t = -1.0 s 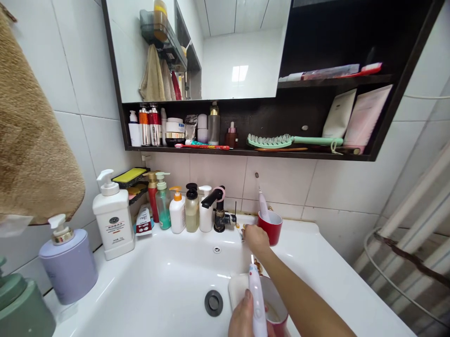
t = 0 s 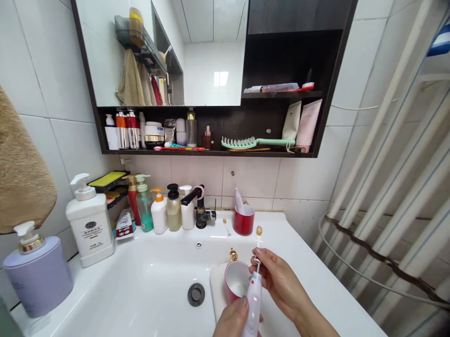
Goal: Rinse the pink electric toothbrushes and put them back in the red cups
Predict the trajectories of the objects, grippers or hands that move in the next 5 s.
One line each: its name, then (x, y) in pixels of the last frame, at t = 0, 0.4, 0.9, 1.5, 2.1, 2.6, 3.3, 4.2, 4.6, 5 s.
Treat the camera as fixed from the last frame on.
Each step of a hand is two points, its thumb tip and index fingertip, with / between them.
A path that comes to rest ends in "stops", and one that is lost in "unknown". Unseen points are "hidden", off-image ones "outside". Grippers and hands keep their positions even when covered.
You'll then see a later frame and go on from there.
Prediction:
pink Hello Kitty electric toothbrush handle: (253, 306) (252, 306) (248, 307) (245, 305) (240, 293) (251, 263) (275, 210) stops
pink and blue electric toothbrush handle: (239, 201) (239, 201) (239, 201) (239, 201) (239, 201) (239, 201) (239, 201) (241, 254) (246, 261) (237, 305)
red cup with gold ornament: (237, 283) (237, 283) (237, 283) (237, 283) (237, 283) (260, 254) (276, 233) (271, 228) stops
red cup with gold ornament: (244, 220) (244, 220) (244, 220) (244, 220) (244, 220) (244, 220) (244, 220) (251, 293) (249, 298) (243, 285)
white toothbrush head: (259, 238) (259, 238) (254, 239) (254, 239) (252, 219) (254, 221) (276, 183) stops
white toothbrush head: (234, 178) (234, 178) (234, 178) (234, 178) (234, 178) (234, 178) (234, 178) (238, 216) (245, 212) (212, 234)
left hand: (246, 291)/(262, 319) (243, 289)/(262, 322) (237, 288)/(255, 311) (240, 288)/(249, 309) (234, 277)/(242, 281) unknown
right hand: (256, 250)/(256, 257) (256, 250)/(255, 256) (251, 253)/(251, 265) (247, 254)/(249, 269) (246, 259)/(241, 243) (250, 252)/(246, 242) (274, 211)/(271, 209) (243, 253)/(241, 240) (249, 249)/(246, 236) (234, 279)/(221, 275)

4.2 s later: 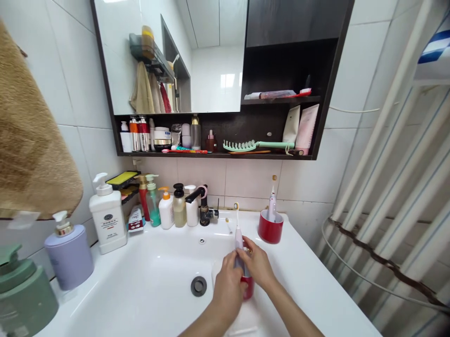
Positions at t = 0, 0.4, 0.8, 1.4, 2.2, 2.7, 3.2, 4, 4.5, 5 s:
pink and blue electric toothbrush handle: (239, 249) (243, 254) (233, 289) (224, 283) (222, 289) (229, 281) (248, 262) (246, 267) (226, 286) (226, 290)
red cup with gold ornament: (245, 283) (243, 286) (235, 272) stops
white toothbrush head: (229, 225) (229, 225) (229, 225) (229, 225) (229, 225) (229, 225) (229, 225) (221, 225) (199, 232) (202, 233)
white toothbrush head: (237, 213) (243, 210) (210, 227) (202, 230) (202, 231) (210, 224) (235, 222) (236, 225) stops
left hand: (241, 290)/(250, 270) (239, 288)/(241, 269) (212, 243)/(221, 243) (209, 243)/(213, 246) (208, 243)/(211, 247) (213, 233)/(217, 237) (239, 225)/(238, 227) (223, 234)/(221, 235) (207, 239)/(204, 243) (211, 240)/(207, 246)
right hand: (240, 247)/(240, 236) (244, 243)/(244, 232) (228, 266)/(218, 263) (216, 278)/(213, 267) (215, 278)/(211, 272) (228, 277)/(221, 272) (247, 254)/(242, 247) (243, 257)/(239, 251) (222, 281)/(218, 269) (220, 281)/(216, 272)

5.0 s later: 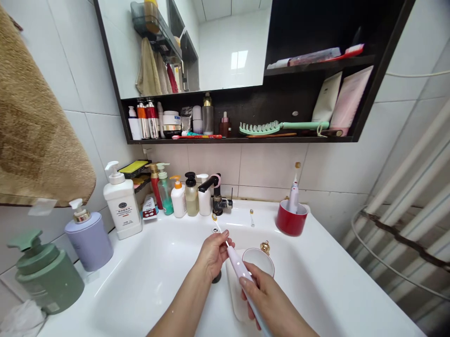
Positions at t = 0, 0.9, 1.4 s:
pink and blue electric toothbrush handle: (245, 284) (250, 289) (266, 263)
white toothbrush head: (217, 224) (227, 225) (270, 195)
left hand: (228, 231)/(225, 238) (240, 238)/(235, 244) (245, 240)/(246, 240)
right hand: (241, 276)/(235, 265) (243, 276)/(239, 259) (268, 243)/(261, 241)

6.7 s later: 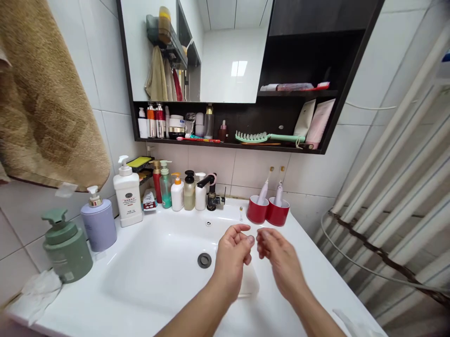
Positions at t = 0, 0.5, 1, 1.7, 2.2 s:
pink Hello Kitty electric toothbrush handle: (278, 197) (278, 197) (278, 197) (278, 197) (287, 202)
red cup with gold ornament: (278, 213) (278, 213) (278, 213) (278, 213) (285, 218)
left hand: (251, 244)/(247, 232) (226, 227)/(234, 248) (228, 226)/(237, 253) (247, 281)/(241, 256) (230, 288)/(240, 265)
right hand: (262, 233)/(256, 232) (253, 228)/(250, 246) (254, 226)/(250, 249) (274, 217)/(273, 218) (286, 216)/(288, 217)

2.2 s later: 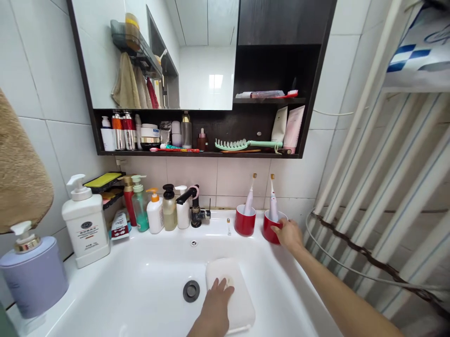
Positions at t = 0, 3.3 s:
pink Hello Kitty electric toothbrush handle: (274, 210) (262, 260)
red cup with gold ornament: (274, 227) (231, 286)
white toothbrush head: (272, 183) (220, 219)
left hand: (222, 327)/(232, 290) (219, 222)/(219, 226)
right hand: (274, 226)/(276, 226) (259, 267)/(258, 278)

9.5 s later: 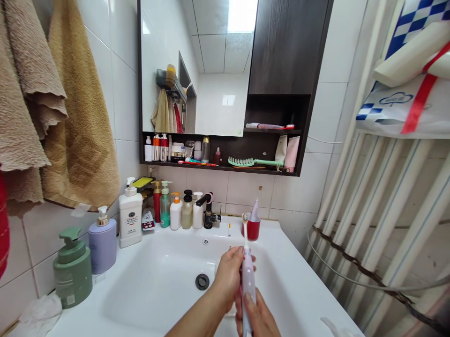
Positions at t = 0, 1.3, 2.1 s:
pink Hello Kitty electric toothbrush handle: hidden (280, 225) (270, 212)
white toothbrush head: (245, 227) (284, 198) (268, 191)

